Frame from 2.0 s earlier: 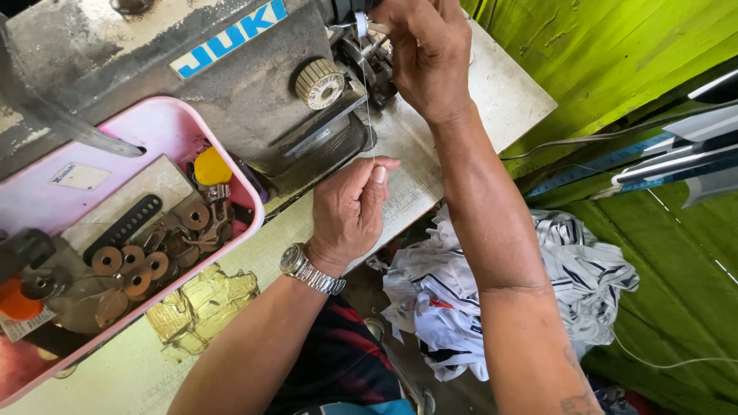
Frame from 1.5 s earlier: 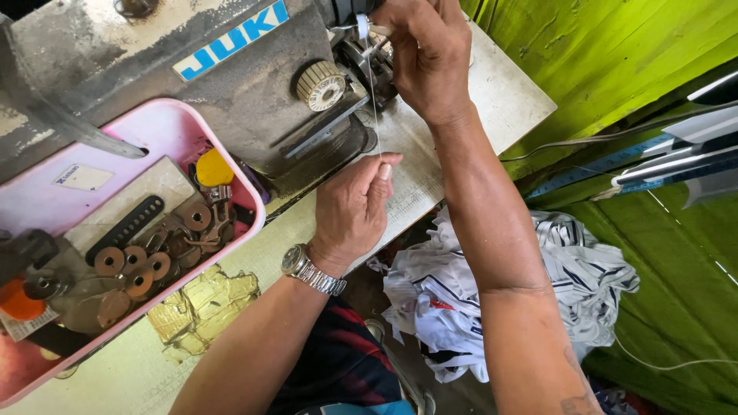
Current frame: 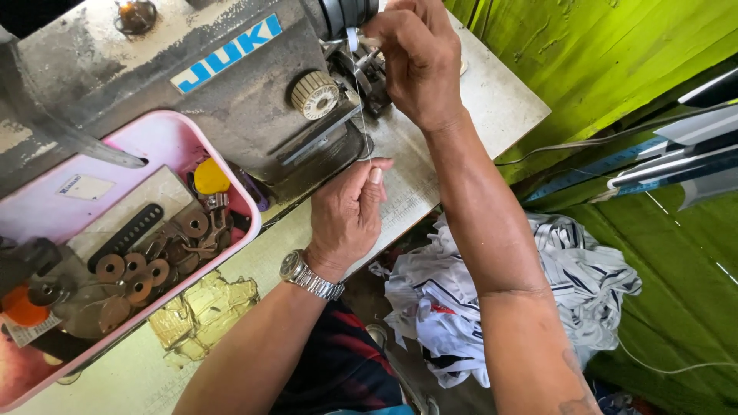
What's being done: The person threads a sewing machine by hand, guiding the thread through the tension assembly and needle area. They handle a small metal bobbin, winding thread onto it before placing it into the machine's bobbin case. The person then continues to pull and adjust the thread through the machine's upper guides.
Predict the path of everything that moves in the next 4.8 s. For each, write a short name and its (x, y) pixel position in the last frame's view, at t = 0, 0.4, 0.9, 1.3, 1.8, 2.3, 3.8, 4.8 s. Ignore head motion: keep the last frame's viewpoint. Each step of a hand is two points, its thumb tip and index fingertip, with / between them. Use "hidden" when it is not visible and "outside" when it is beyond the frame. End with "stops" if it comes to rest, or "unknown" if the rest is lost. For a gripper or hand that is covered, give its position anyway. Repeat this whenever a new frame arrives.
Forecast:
metal bobbin with white thread: (352, 38) (357, 34) (390, 173) (279, 369) outside outside hidden hidden
thin metal screwdriver: (337, 41) (340, 35) (369, 175) (256, 378) outside hidden hidden outside
white thread: (362, 115) (366, 111) (361, 234) (265, 402) hidden hidden outside outside
left hand: (374, 172)/(391, 165) (377, 173)/(392, 165) (335, 322)/(338, 265) outside outside outside (140, 258)/(152, 291) (143, 265)/(141, 278)
right hand: (393, 19)/(368, 39) (391, 20)/(373, 28) (439, 140)/(417, 156) (322, 329)/(292, 360) outside outside outside outside

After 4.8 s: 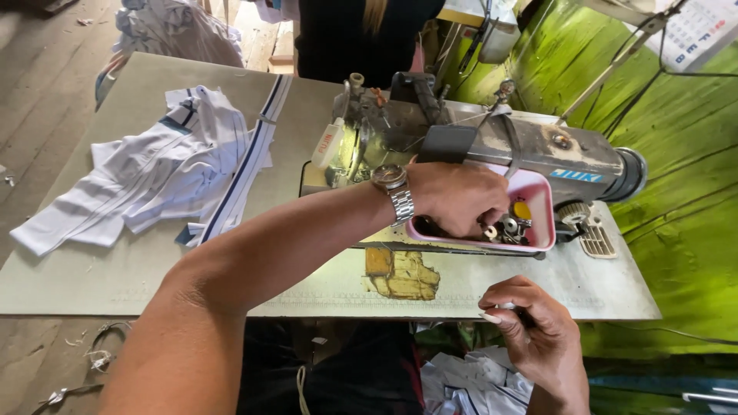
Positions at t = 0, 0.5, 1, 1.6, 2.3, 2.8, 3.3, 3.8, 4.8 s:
metal bobbin: hidden (490, 206) (430, 281) (389, 292) (360, 262) (353, 261) (352, 279) (360, 289) hidden
thin metal screwdriver: (507, 305) (499, 298) (477, 334) hidden hidden hidden hidden hidden hidden
white thread: (484, 312) (469, 305) (431, 309) (398, 286) (367, 284) (357, 278) (357, 284) (365, 284) (366, 293)
left hand: (478, 224)/(477, 229) (498, 217)/(516, 216) (423, 290)/(442, 279) (389, 304)/(398, 281) (362, 269)/(360, 249) (356, 271)/(350, 250) (355, 284)/(353, 268) (361, 292)/(363, 280) (362, 297)/(368, 290)
right hand: (494, 313)/(485, 301) (476, 301)/(473, 294) (437, 314)/(442, 302) (403, 276)/(407, 269) (376, 294)/(373, 304) (354, 293)/(361, 308) (357, 281)/(362, 300) (370, 277)/(370, 295) (365, 298)/(379, 319)

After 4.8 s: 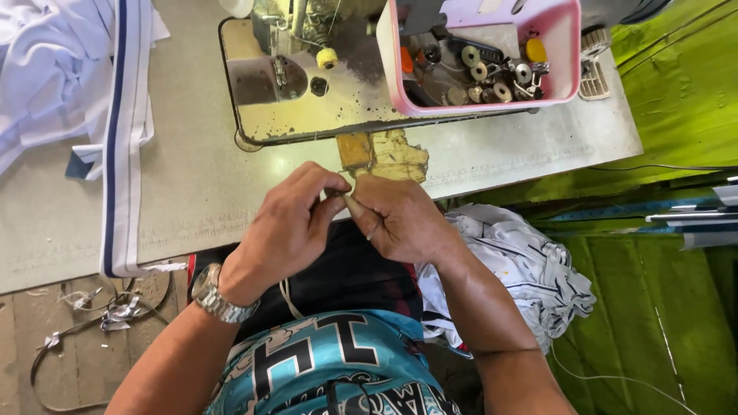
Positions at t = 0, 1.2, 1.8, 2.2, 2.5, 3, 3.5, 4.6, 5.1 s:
metal bobbin: hidden hidden hidden hidden hidden hidden (411, 164) (606, 111) (642, 44)
thin metal screwdriver: hidden hidden (472, 78) (552, 51) (490, 73) (467, 125) (445, 175) (612, 113) (652, 50)
left hand: (343, 198)/(348, 189) (367, 239)/(368, 250) (347, 221)/(352, 227) (349, 222)/(354, 227) (352, 222)/(357, 226) (380, 214)/(387, 212) (394, 159)/(406, 140) (613, 106)/(594, 110) (649, 44)/(639, 42)
right hand: (348, 202)/(369, 222) (499, 197)/(474, 201) (449, 78)/(444, 76) (518, 53)/(511, 49) (477, 82)/(463, 64) (533, 154)/(514, 149) (466, 174)/(463, 174) (624, 111)/(616, 110) (669, 45)/(657, 47)

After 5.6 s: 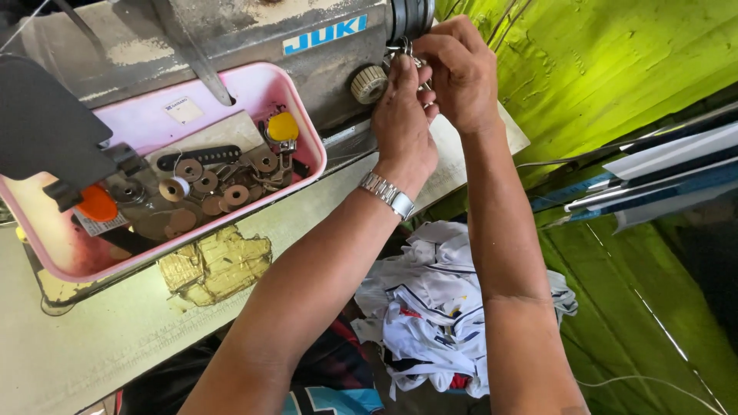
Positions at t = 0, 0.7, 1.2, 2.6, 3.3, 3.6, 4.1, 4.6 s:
white thread: hidden (408, 90) (398, 97) (396, 98) stops
left hand: (407, 57)/(418, 57) (406, 121)/(417, 107) (398, 130)/(406, 121) (396, 134)/(405, 130) (390, 133)/(404, 130) stops

